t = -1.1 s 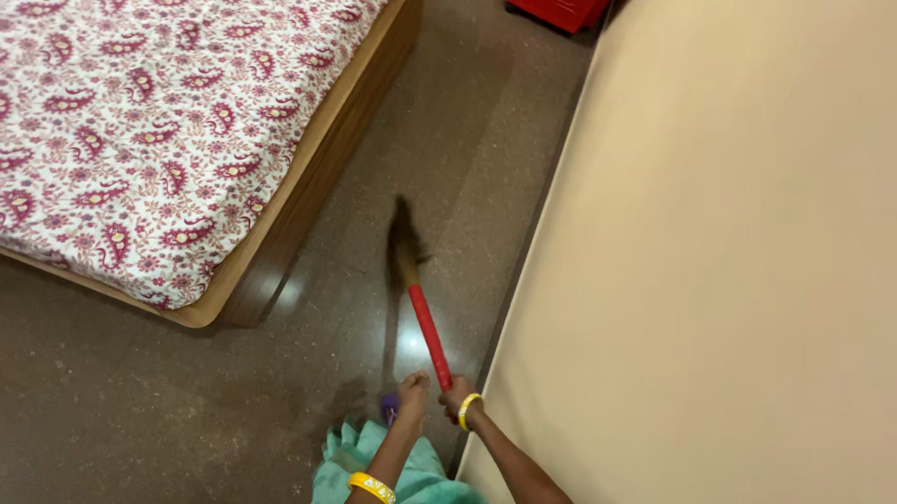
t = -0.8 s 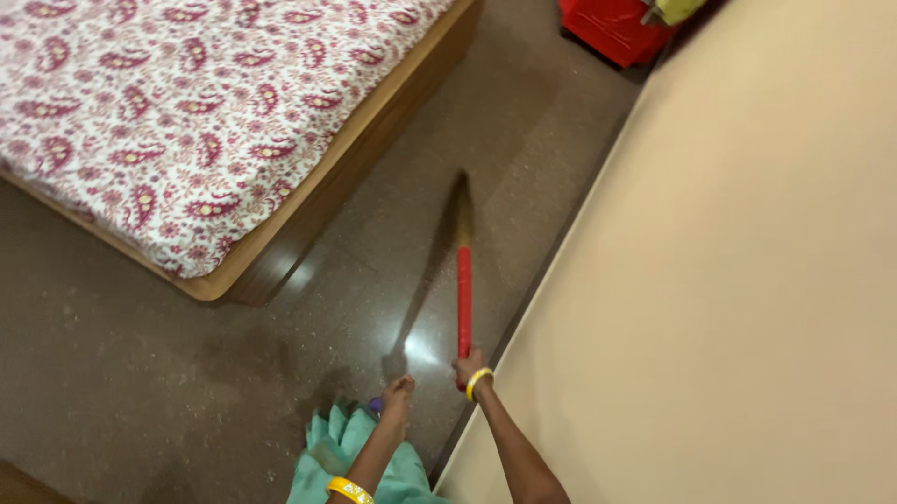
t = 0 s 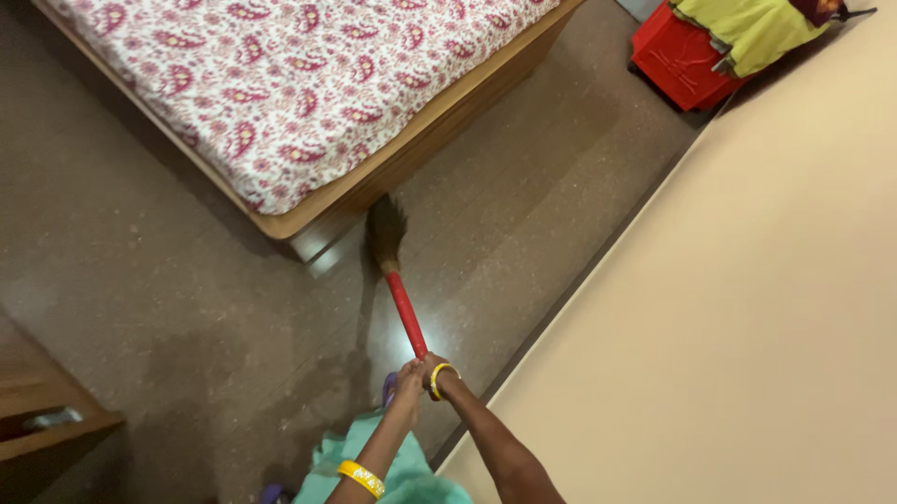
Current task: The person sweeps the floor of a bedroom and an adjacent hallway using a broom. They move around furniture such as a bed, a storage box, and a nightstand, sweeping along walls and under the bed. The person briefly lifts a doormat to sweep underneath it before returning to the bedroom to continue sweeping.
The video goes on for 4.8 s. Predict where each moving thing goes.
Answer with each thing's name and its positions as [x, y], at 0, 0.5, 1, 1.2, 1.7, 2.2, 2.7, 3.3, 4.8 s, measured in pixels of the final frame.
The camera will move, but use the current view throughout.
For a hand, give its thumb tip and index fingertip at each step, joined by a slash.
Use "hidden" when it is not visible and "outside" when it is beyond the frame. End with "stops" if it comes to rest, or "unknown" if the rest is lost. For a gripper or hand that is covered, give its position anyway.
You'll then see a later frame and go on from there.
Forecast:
grass broom with red handle: [397, 284] [336, 362] [430, 365] [441, 399] [328, 401] [300, 453] [262, 503] outside [209, 499]
left hand: [426, 354]/[429, 353] [353, 441]/[359, 444] [348, 460]/[349, 475] [339, 482]/[346, 480] outside outside outside outside outside
right hand: [412, 367]/[420, 365] [392, 468]/[393, 449] [407, 467]/[413, 464] [405, 468]/[412, 469] outside/[367, 500] outside outside outside outside

